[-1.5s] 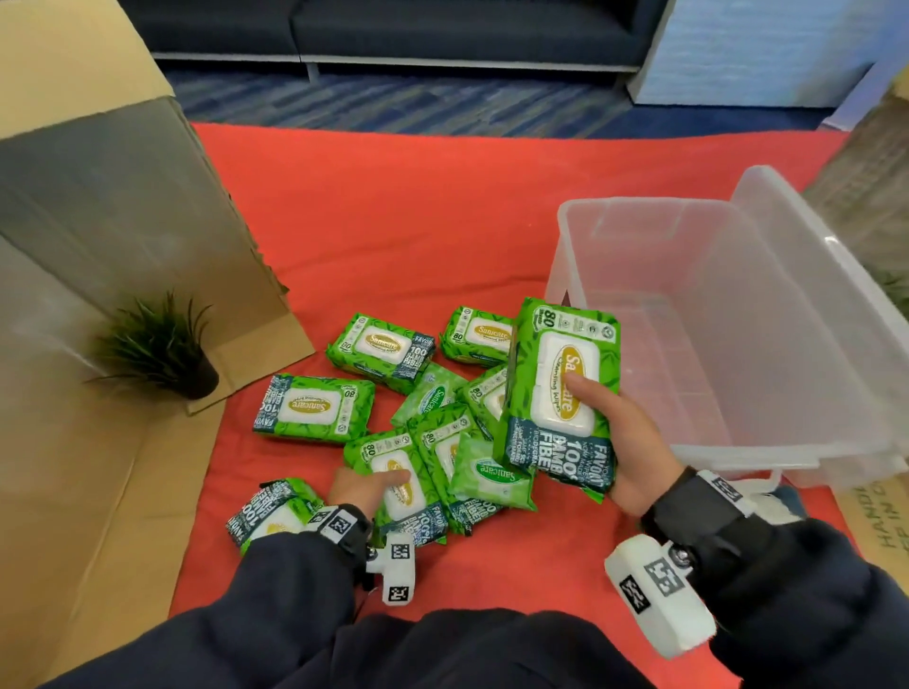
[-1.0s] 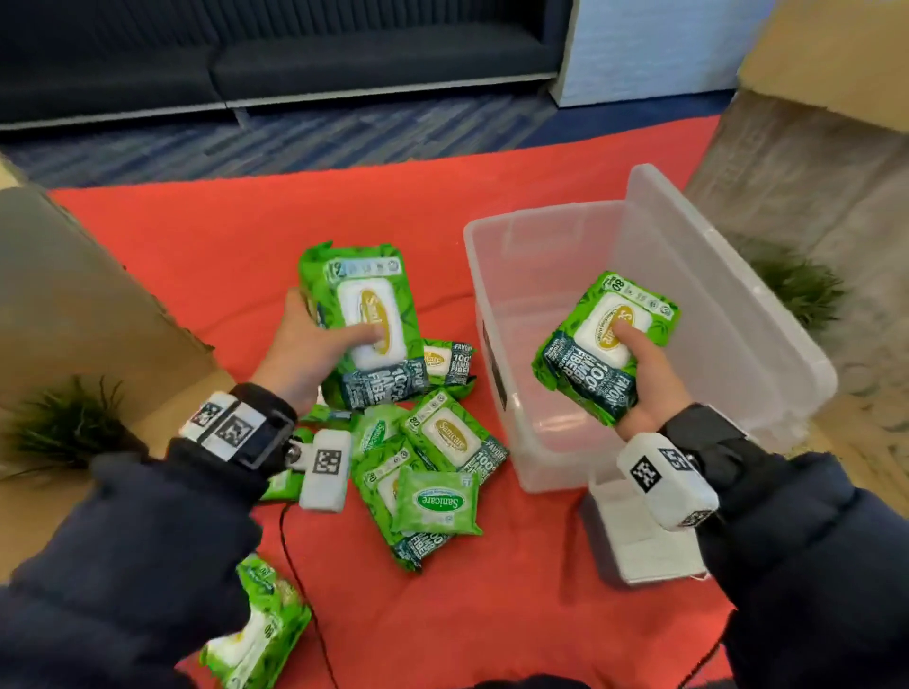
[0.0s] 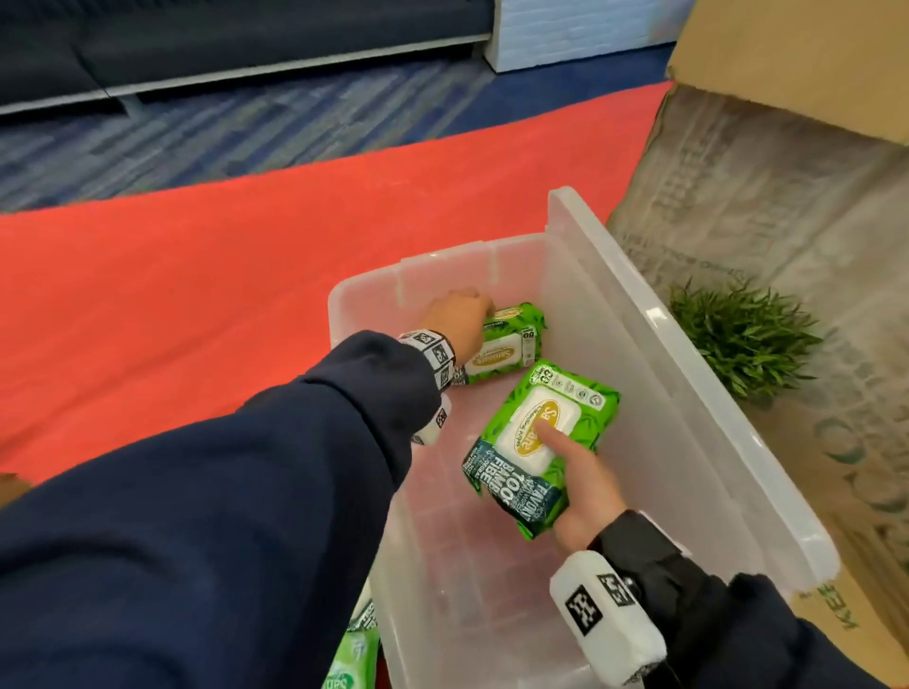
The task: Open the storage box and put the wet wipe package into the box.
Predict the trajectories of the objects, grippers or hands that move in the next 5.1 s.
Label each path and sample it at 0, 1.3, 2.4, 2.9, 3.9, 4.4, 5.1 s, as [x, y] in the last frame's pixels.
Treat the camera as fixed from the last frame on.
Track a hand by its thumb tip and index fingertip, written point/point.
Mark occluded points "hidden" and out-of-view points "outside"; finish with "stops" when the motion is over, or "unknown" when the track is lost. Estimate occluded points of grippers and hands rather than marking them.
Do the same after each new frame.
large green wet wipe pack: [541, 445] [499, 366] stops
large green wet wipe pack: [500, 342] [488, 326] stops
large green wet wipe pack: hidden hidden outside outside outside outside [143, 496]
large green wet wipe pack: [267, 685] [267, 685] [273, 686] outside outside [432, 376] [497, 407]
left hand: [474, 331]/[487, 314] [457, 430]/[456, 401] outside outside outside outside [188, 495]/[221, 445]
right hand: [529, 426]/[528, 420] [478, 431]/[470, 427] outside outside outside/[98, 625] [420, 401]/[419, 341] [523, 414]/[509, 369]

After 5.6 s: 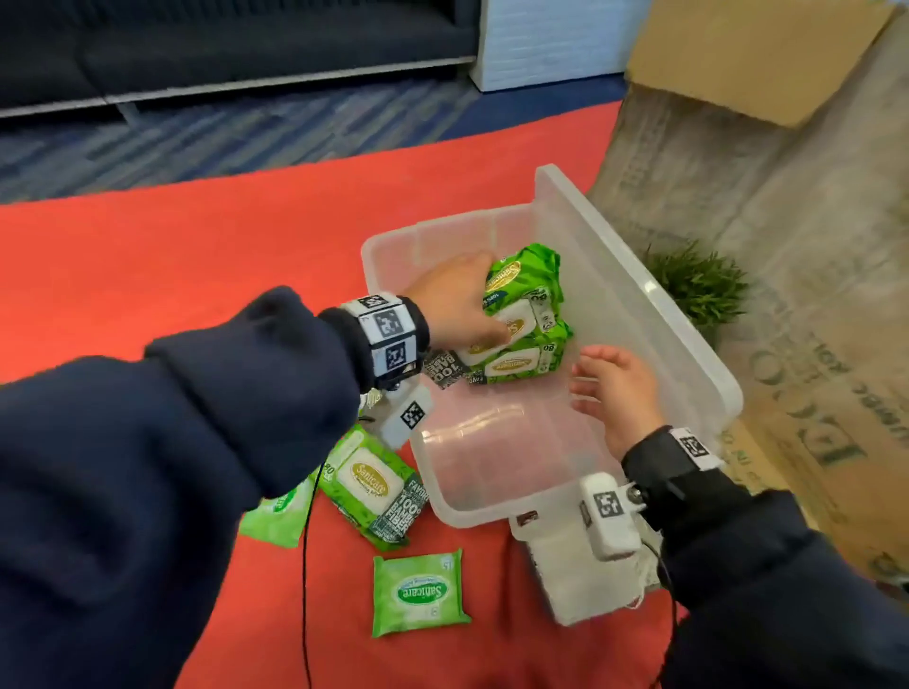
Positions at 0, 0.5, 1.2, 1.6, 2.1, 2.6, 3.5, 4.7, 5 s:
large green wet wipe pack: [500, 310] [538, 365] [537, 359] [516, 371] stops
large green wet wipe pack: [372, 486] [372, 486] [372, 486] [372, 486] [358, 495] [387, 476] [323, 518] [288, 443] [499, 383]
large green wet wipe pack: hidden hidden hidden hidden [162, 546] [168, 544] [173, 558] [90, 474] [217, 421]
left hand: [509, 339]/[493, 290] [551, 389]/[534, 343] [534, 370]/[524, 316] [393, 377]/[404, 357] [148, 556]/[166, 500] [132, 583]/[155, 496] [145, 549]/[176, 543] [3, 486]/[52, 455] [148, 434]/[200, 402]
right hand: [583, 362]/[586, 351] [592, 371]/[601, 355] [569, 373]/[572, 365] [539, 391]/[545, 383] [296, 544]/[300, 514] [334, 532]/[375, 444] [308, 517]/[281, 468] [241, 495]/[268, 411] [491, 416]/[476, 340]

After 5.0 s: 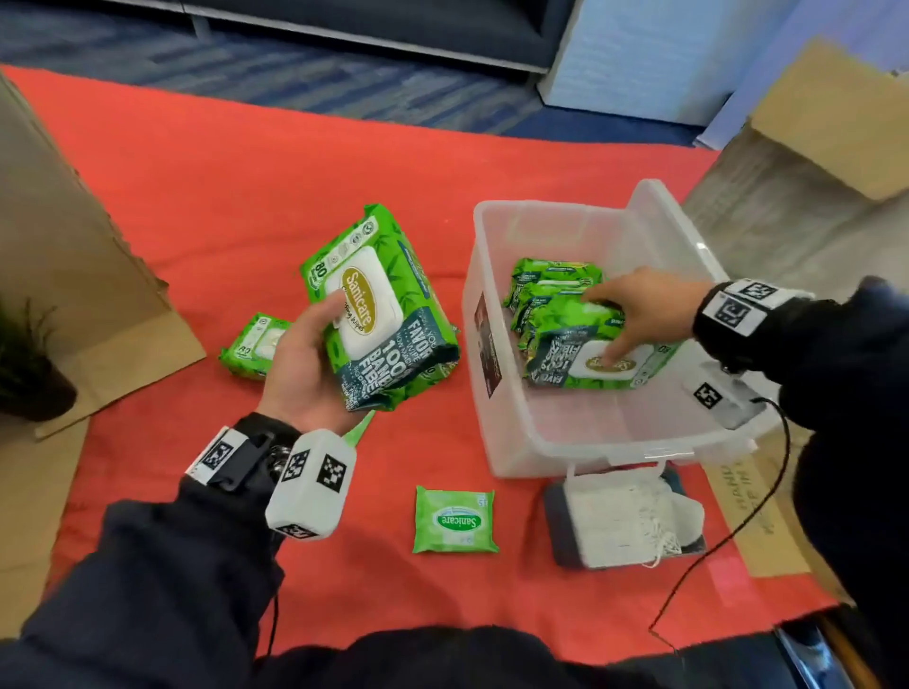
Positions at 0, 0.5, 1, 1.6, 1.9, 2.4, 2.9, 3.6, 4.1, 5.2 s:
large green wet wipe pack: [581, 351] [581, 351] [581, 351] [561, 349] [564, 349] [535, 273] [501, 299] [508, 302] stops
large green wet wipe pack: [596, 345] [589, 395] [588, 379] [588, 379] [588, 379] [588, 379] [583, 381] [576, 383] [571, 351] [586, 339]
large green wet wipe pack: [379, 308] [494, 325] [473, 331] [454, 341] [450, 350] [446, 360] [445, 379] [459, 321] [464, 338] [594, 380]
left hand: [352, 296]/[391, 283] [480, 303]/[513, 293] [465, 303]/[493, 298] [446, 313]/[469, 308] [435, 323]/[464, 315] [432, 331]/[462, 326] [435, 350]/[459, 349] [452, 302]/[474, 296] [462, 320]/[479, 313] [589, 388]/[601, 356]
right hand: [594, 367]/[582, 305] [604, 414]/[576, 374] [576, 366]/[590, 339] [590, 349]/[586, 333] [596, 349]/[584, 333] [558, 266]/[560, 272] [489, 313]/[521, 278] [600, 397]/[577, 354] [603, 330]/[591, 314] [674, 354]/[685, 358]

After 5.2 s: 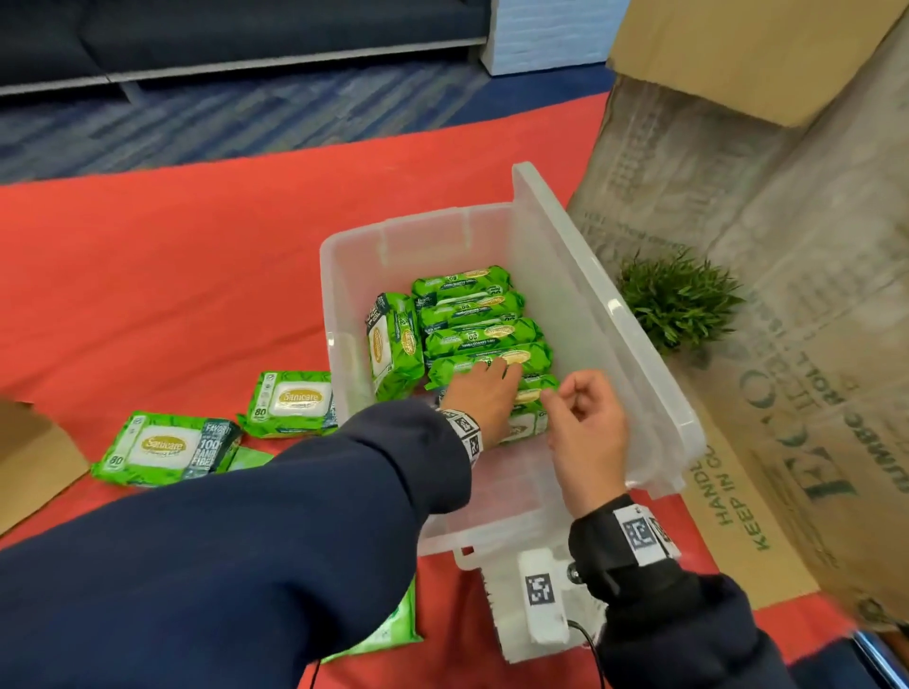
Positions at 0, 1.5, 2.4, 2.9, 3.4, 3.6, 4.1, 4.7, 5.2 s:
large green wet wipe pack: [168, 449] [177, 446] [149, 466] [90, 528] [106, 522] [85, 488] [97, 486] [301, 409] [510, 479]
large green wet wipe pack: [293, 402] [307, 397] [282, 423] [260, 445] [338, 350] [461, 401] [497, 436] [502, 445] [502, 445]
left hand: [501, 424]/[507, 383] [167, 489]/[172, 401] [140, 501]/[198, 438] [103, 550]/[111, 484] [130, 519]/[101, 487] [110, 480]/[99, 455] [109, 481]/[121, 428] [305, 417]/[301, 349] [544, 482]/[533, 417]
right hand: [548, 392]/[560, 396] [282, 436]/[292, 363] [282, 418]/[242, 416] [243, 471]/[239, 414] [340, 375]/[321, 329] [465, 418]/[447, 361] [525, 468]/[497, 406] [469, 358]/[480, 362] [584, 418]/[584, 436]

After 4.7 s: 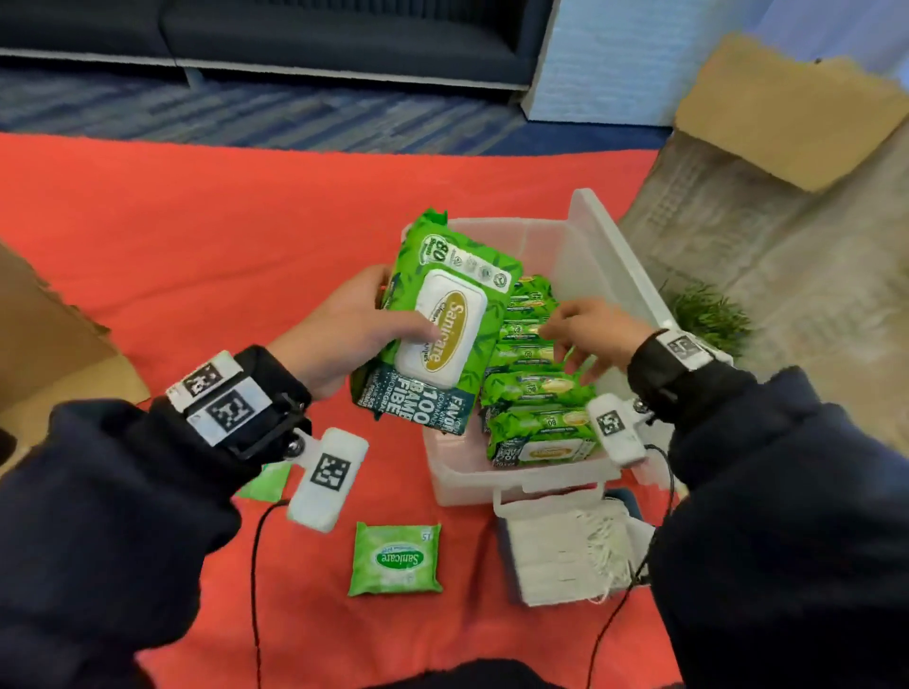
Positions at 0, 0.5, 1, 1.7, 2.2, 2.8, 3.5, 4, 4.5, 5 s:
large green wet wipe pack: [452, 322] [452, 322] [452, 322] [452, 322] [452, 322] [452, 322] [463, 306] [449, 310] [465, 325] [451, 331]
large green wet wipe pack: [442, 327] [553, 441] [558, 450] stops
left hand: [438, 337]/[427, 291] [582, 449]/[572, 399] [571, 431]/[558, 430] [521, 371]/[491, 388] [504, 344]/[484, 368] [517, 324]/[498, 342] [506, 304]/[496, 326] [458, 329]/[457, 294] [471, 361]/[471, 336] [472, 368]/[463, 321]
right hand: [537, 333]/[546, 337] [629, 392]/[627, 407] [622, 390]/[618, 407] [582, 396]/[575, 411] [591, 382]/[594, 397] [575, 396]/[588, 411] stops

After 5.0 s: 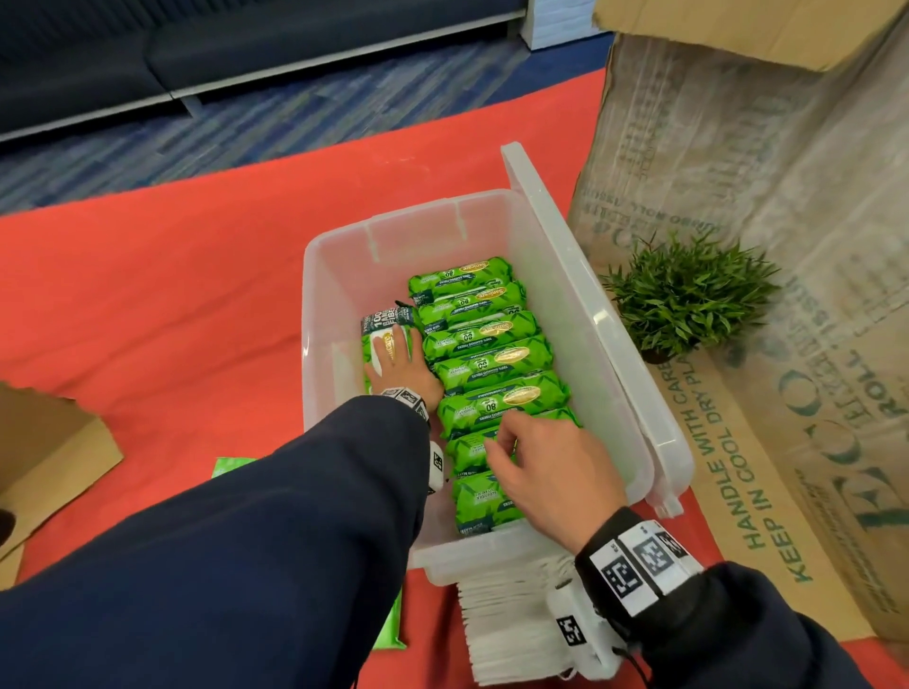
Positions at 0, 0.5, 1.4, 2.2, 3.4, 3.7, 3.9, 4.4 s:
small light green wipe pack: [391, 625] [391, 625] [391, 625] [391, 625] [357, 619] [254, 588] [249, 524] [464, 385]
small light green wipe pack: [232, 467] [232, 467] hidden hidden [217, 509] [220, 516] [203, 507] [188, 379]
left hand: [428, 383]/[412, 330] [422, 353]/[412, 321] [475, 293]/[456, 261] [433, 349]/[447, 330] [239, 534]/[200, 496] [236, 536]/[224, 519] [214, 511]/[222, 501] [217, 415]/[191, 370]
right hand: [488, 439]/[511, 452] [488, 437]/[513, 451] [483, 445]/[508, 458] [488, 447]/[510, 457] [335, 654]/[355, 590] [219, 607]/[243, 591] [208, 537]/[215, 524] [445, 404]/[452, 391]

